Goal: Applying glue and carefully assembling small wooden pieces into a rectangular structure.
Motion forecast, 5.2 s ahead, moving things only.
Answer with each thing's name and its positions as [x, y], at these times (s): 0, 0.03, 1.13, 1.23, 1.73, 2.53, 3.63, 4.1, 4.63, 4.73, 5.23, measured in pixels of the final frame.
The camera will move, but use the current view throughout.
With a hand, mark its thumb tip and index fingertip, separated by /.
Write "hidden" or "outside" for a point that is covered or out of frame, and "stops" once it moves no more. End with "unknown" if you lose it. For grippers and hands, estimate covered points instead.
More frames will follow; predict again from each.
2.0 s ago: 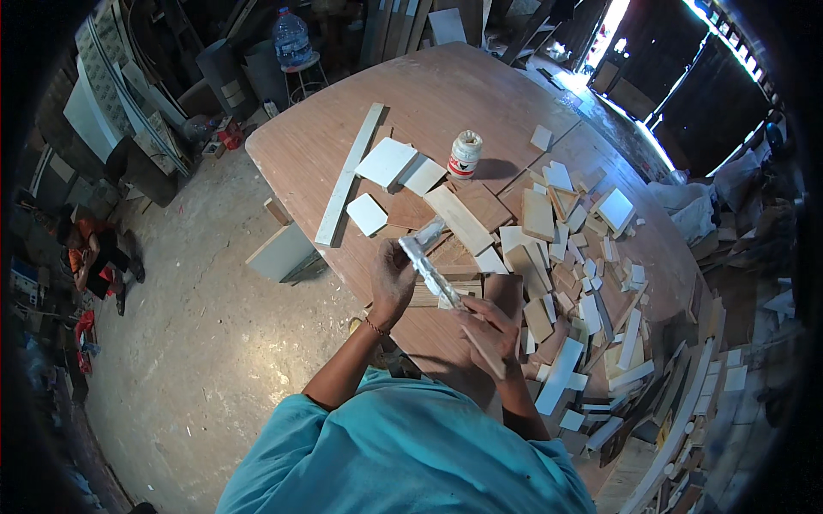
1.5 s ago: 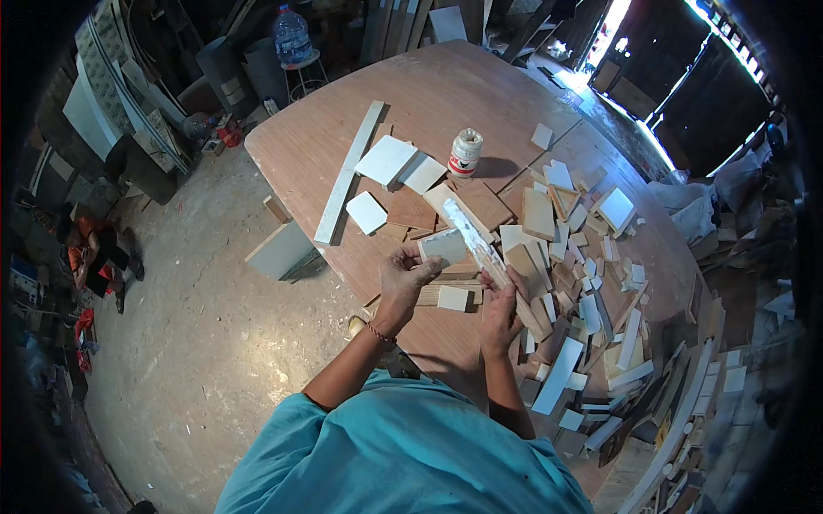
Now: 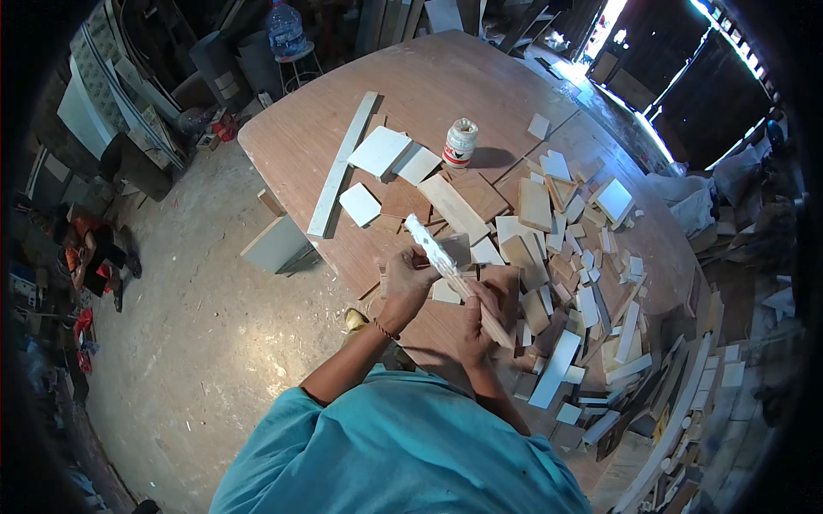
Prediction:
wooden glue spreader stick: [460, 280] [462, 279] [493, 273] [494, 274] [451, 291] [471, 278] [471, 287] [444, 303] [468, 250] [465, 253] [474, 261]
small wooden block: [454, 249] [456, 248] [447, 245] [449, 245] [444, 242] [435, 242] [428, 239] [421, 245] [373, 285] stops
left hand: [443, 262]/[437, 256] [443, 262]/[437, 256] [434, 262]/[427, 251] [435, 261]/[428, 250] [430, 258]/[424, 249] [426, 258]/[419, 247] [422, 253]/[416, 240] [409, 262]/[402, 252] [371, 288]/[361, 287] [377, 289]/[365, 289] [385, 283]/[372, 286]
right hand: [472, 300]/[473, 284] [477, 299]/[475, 284] [491, 294]/[497, 277] [491, 295]/[497, 277] [458, 315]/[461, 296] [474, 302]/[474, 287] [474, 312]/[476, 297] [456, 325]/[456, 308] [488, 254]/[477, 246] [486, 254]/[476, 248] [493, 261]/[482, 255]

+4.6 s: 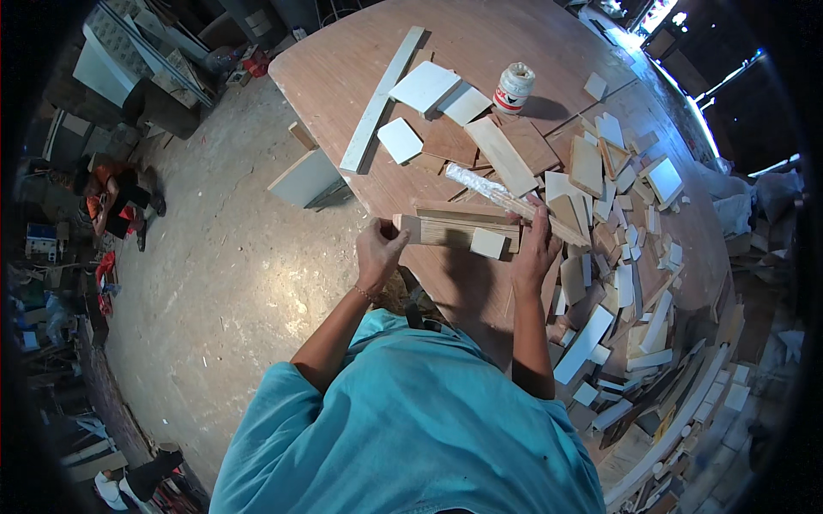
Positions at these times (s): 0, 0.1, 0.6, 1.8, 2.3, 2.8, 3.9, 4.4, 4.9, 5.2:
wooden glue spreader stick: [517, 203] [514, 206] [522, 215] [552, 239] [564, 251] [566, 253] [537, 238] [546, 260] [577, 247] [586, 254]
small wooden block: [487, 243] [487, 243] [487, 243] [494, 243] [492, 242] [491, 238] [505, 220] [495, 203] [513, 206] [504, 205]
left hand: [405, 231]/[393, 229] [411, 233]/[398, 232] [420, 227]/[406, 229] [498, 260]/[470, 222] [492, 262]/[479, 227] [487, 260]/[496, 231] [496, 236]/[483, 227] [489, 219]/[474, 211] [479, 215]/[481, 198] [466, 211]/[478, 199]
right hand: [540, 211]/[528, 199] [538, 211]/[526, 201] [543, 220]/[531, 210] [572, 250]/[558, 239] [585, 266]/[573, 252] [588, 268]/[577, 253] [550, 258]/[547, 247] [563, 285]/[558, 272] [597, 276]/[592, 257] [612, 272]/[599, 256]

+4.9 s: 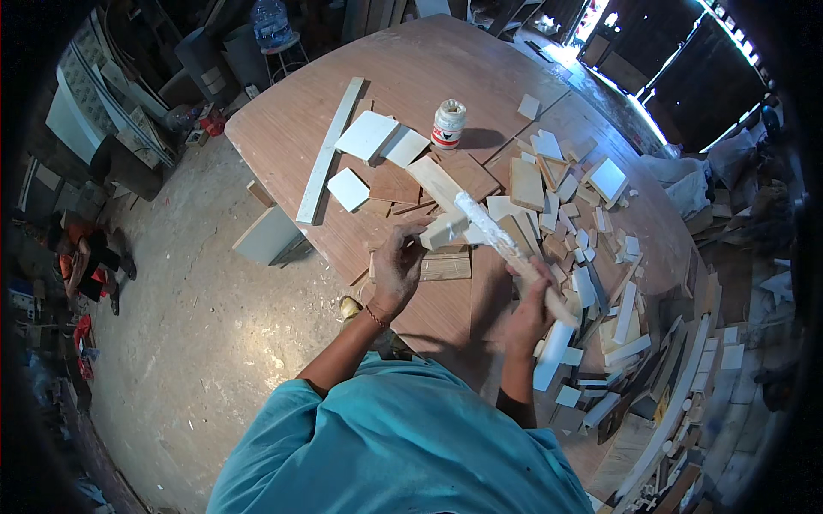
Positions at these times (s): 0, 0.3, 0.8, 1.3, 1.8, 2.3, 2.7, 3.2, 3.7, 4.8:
wooden glue spreader stick: [517, 257] [527, 262] [496, 272] [478, 285] [458, 291] [477, 273] [493, 265] [469, 268] [428, 286] [456, 278]
small wooden block: [444, 230] [436, 231] [440, 227] [427, 221] [433, 218] [431, 225] [427, 219] stops
left hand: [423, 245]/[422, 230] [410, 244]/[419, 231] [425, 245]/[419, 224] [418, 235]/[410, 218] [416, 239]/[407, 222] [423, 242]/[416, 227] [414, 236]/[408, 220] stops
right hand: [541, 279]/[534, 263] [553, 272]/[540, 261] [497, 297]/[506, 277] [479, 315]/[484, 298] [461, 318]/[461, 304] [476, 297]/[480, 280] [483, 297]/[486, 280] [470, 294]/[471, 277] [433, 317]/[433, 301] [456, 306]/[460, 290]

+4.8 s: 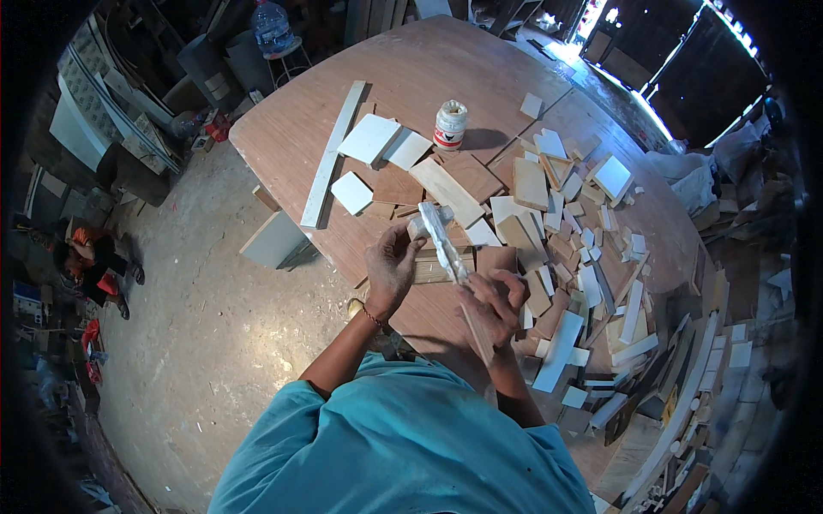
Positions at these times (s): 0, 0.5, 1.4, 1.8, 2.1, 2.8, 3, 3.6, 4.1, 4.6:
wooden glue spreader stick: [458, 280] [473, 276] [475, 260] [505, 262] [472, 275] [510, 262] [522, 218] [481, 100] [462, 96] [462, 96]
small wooden block: [430, 222] [426, 222] [427, 217] [435, 225] [435, 233] [444, 242] [446, 227] [439, 184] [425, 188] [464, 274]
left hand: [416, 241]/[411, 225] [417, 239]/[410, 223] [423, 239]/[415, 233] [429, 235]/[426, 229] [427, 244]/[422, 236] [436, 246]/[434, 244] [438, 229]/[438, 230] [433, 185]/[427, 190] [422, 191]/[414, 197] [466, 282]/[453, 278]
right hand: [458, 309]/[462, 292] [472, 300]/[474, 284] [502, 280]/[493, 270] [519, 280]/[520, 264] [476, 289]/[481, 272] [508, 268]/[510, 254] [528, 224]/[529, 214] [478, 104]/[487, 107] [458, 155]/[472, 136] [459, 292]/[474, 277]

